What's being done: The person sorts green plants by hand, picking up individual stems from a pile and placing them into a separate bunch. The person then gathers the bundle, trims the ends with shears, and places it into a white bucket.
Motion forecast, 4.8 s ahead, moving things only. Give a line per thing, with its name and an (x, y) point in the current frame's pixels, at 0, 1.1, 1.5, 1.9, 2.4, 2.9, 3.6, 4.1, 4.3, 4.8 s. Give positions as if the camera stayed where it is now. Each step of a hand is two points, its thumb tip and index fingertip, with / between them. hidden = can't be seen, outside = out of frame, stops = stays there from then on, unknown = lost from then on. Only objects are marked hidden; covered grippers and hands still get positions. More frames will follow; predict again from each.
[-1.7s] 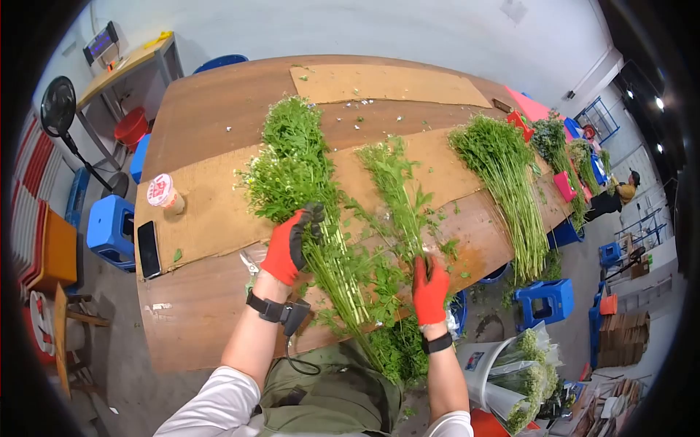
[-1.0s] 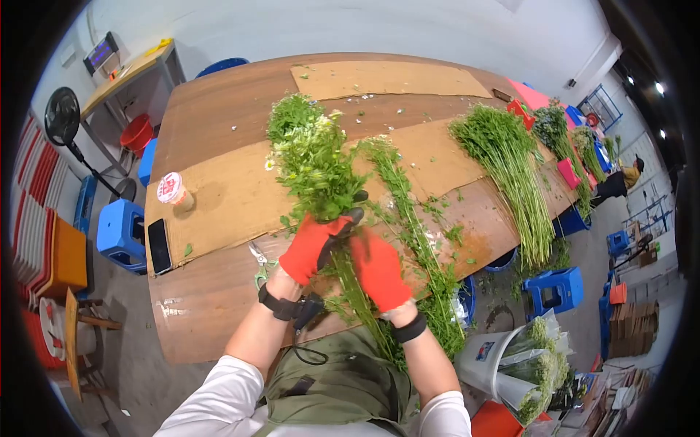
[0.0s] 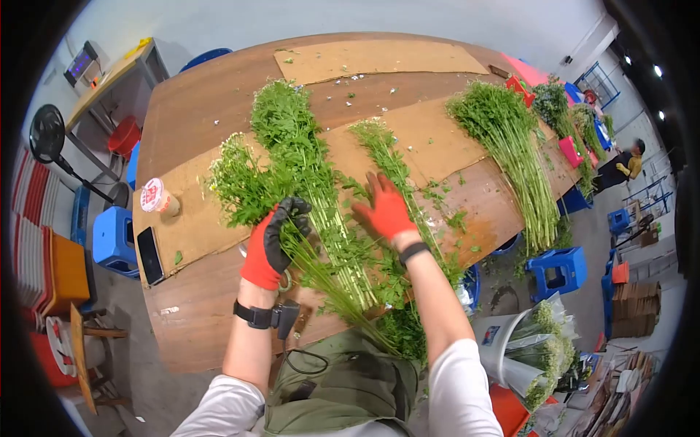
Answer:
bunch of stripped daisy stems: (279, 227) (284, 224) (296, 215) (297, 220) (302, 218) (295, 221) (284, 228) (314, 217) (306, 223) (324, 197)
few loose leafy stems: (396, 180) (396, 171) (391, 178) (395, 184) (392, 229) (392, 229) (392, 229) hidden hidden hidden
left hand: (280, 204)/(296, 202) (291, 202)/(303, 193) (296, 203)/(309, 193) (297, 204)/(312, 195) (299, 202)/(314, 193) (300, 205)/(309, 192) (289, 209)/(300, 197) (330, 238)/(326, 210) (319, 213)/(323, 197) (345, 203)/(364, 170)
right hand: (358, 208)/(371, 178) (422, 217)/(425, 211) (427, 231)/(431, 216) (432, 221)/(429, 213) (452, 226)/(451, 212) (534, 323)/(538, 317) (400, 236)/(415, 216) (352, 244)/(360, 235) (364, 265)/(373, 263) (481, 329)/(505, 308)

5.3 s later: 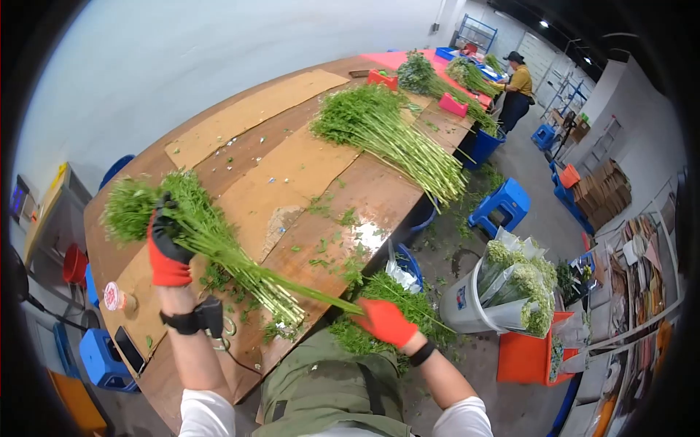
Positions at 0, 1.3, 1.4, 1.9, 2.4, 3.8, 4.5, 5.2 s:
bunch of stripped daisy stems: (186, 233) (220, 225) (248, 219) (379, 125) (373, 130) hidden hidden hidden
heap of stripped leaves: (388, 317) (388, 317) (388, 317) (388, 317) (388, 317) (367, 327) (368, 307) (370, 286)
left hand: (162, 210)/(168, 195) (208, 207)/(216, 191) (242, 206)/(248, 196) (291, 274)/(277, 253) (290, 273)/(277, 250) (293, 273)/(285, 249) (298, 267)/(279, 252) (292, 270)/(282, 249)
right hand: (355, 316)/(360, 306) (331, 308)/(335, 287) (349, 304)/(353, 292) (387, 148)/(396, 129) (290, 211)/(296, 192) (355, 335)/(363, 310) (342, 265)/(334, 261) (358, 281)/(357, 280)

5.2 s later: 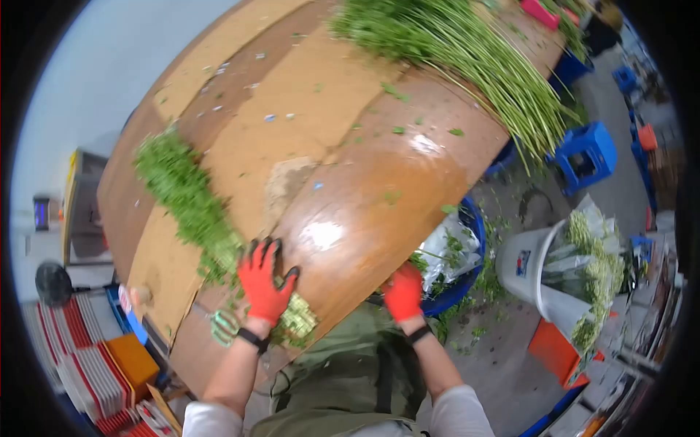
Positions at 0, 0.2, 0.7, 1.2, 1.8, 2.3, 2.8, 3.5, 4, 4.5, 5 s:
large bundle of leafy stems: (208, 224) (208, 224) (210, 206) (297, 136) (317, 164) (272, 236) (276, 227) stops
heap of stripped leaves: (413, 265) (392, 290) (392, 290) (392, 290) (392, 290) hidden hidden hidden hidden hidden hidden
small bunch of white daisies: hidden hidden hidden hidden hidden hidden (294, 299) (216, 322) (287, 338) (266, 339) (244, 317)
left hand: (294, 270)/(277, 242) (288, 275)/(270, 247) (239, 329)/(227, 318) (216, 266)/(190, 261) (340, 342)/(320, 313) (260, 329)/(261, 317) (270, 287)/(282, 277) (217, 317)/(225, 304) (320, 395)/(329, 370) (264, 375)/(267, 349) (210, 335)/(233, 331)
right hand: (395, 268)/(395, 263) (372, 309)/(383, 294) (283, 272)/(285, 254) (424, 271)/(425, 245) (394, 257)/(407, 240) (370, 333)/(369, 324) (355, 362)/(373, 336) (383, 384)/(380, 364) (298, 363)/(304, 337) (338, 357)/(341, 336) (444, 334)/(474, 315)

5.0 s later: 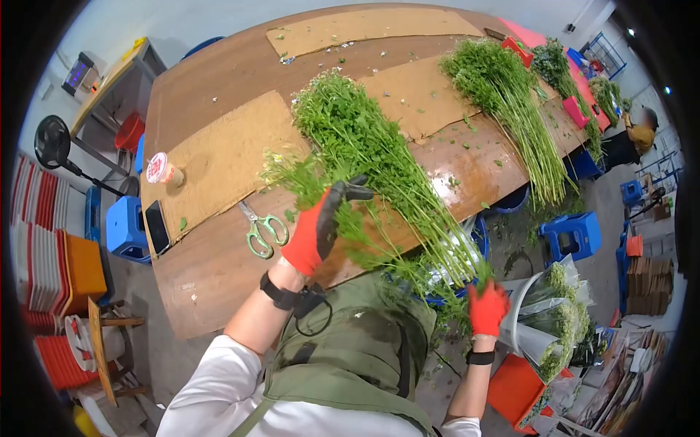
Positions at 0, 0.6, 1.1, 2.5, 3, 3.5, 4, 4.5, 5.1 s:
small bunch of white daisies: (339, 208) (270, 205) (240, 208) (313, 210) (237, 211) (263, 219) (267, 203) (269, 199) (276, 214)
left hand: (338, 189)/(359, 194) (245, 167)/(255, 176) (220, 175)/(227, 177) (321, 220)/(324, 213) (214, 185)/(227, 186) (251, 205)/(266, 202) (257, 180)/(269, 183) (260, 172)/(281, 170) (266, 191)/(281, 187)
right hand: (478, 280)/(498, 272) (424, 302)/(431, 298) (436, 264)/(434, 247) (339, 232)/(352, 209) (412, 297)/(421, 293) (340, 201)/(344, 184) (370, 262)/(378, 257) (417, 257)/(424, 245) (406, 190)/(412, 181)

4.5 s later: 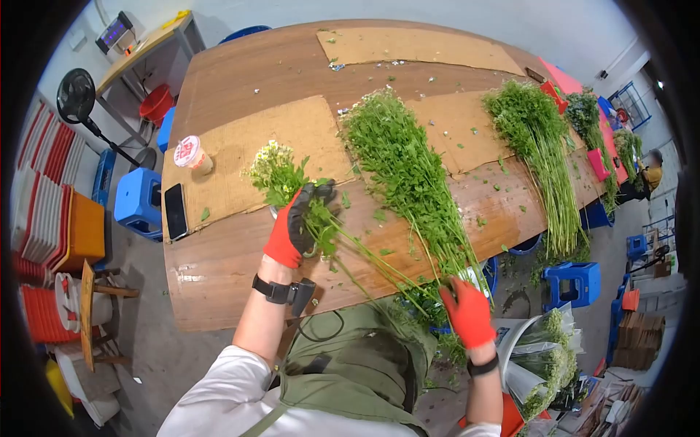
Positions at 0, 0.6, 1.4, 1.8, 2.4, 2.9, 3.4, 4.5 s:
large bundle of leafy stems: (416, 184) (416, 184) (416, 184) (416, 184) (416, 184) (427, 184) (427, 194) (427, 194)
small bunch of white daisies: (312, 213) (312, 227) (371, 226) (354, 223) (319, 205) (328, 209) (323, 223) (337, 209)
left hand: (308, 185)/(328, 186) (307, 202)/(321, 201) (385, 229)/(391, 211) (356, 206)/(359, 201) (317, 178)/(332, 183) (326, 181)/(341, 185) (320, 192)/(335, 195) (331, 208)/(341, 196)
right hand: (443, 292)/(450, 282) (444, 228)/(449, 218) (430, 275)/(432, 251) (384, 265)/(391, 257) (459, 236)/(467, 228) (482, 245)/(487, 243) (429, 271)/(443, 256) (431, 297)/(436, 286)

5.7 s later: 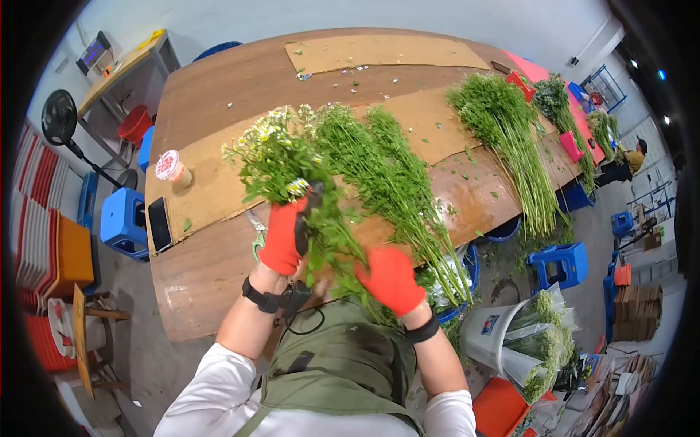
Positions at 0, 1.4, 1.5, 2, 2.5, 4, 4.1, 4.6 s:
small bunch of white daisies: (312, 208) (306, 212) (316, 213) (287, 212) (291, 214) (311, 209) (316, 207) (347, 205)
left hand: (308, 191)/(311, 181) (302, 193)/(314, 193) (316, 209)/(323, 203) (282, 197)/(295, 193) (284, 198)/(298, 195) (311, 190)/(322, 188) (315, 189)/(328, 187) (333, 214)/(345, 198)
right hand: (355, 265)/(363, 249) (416, 275)/(418, 254) (386, 254)/(389, 231) (413, 303)/(409, 295) (419, 209)/(426, 204) (483, 283)/(490, 277) (478, 288)/(486, 281) (437, 290)/(445, 280)

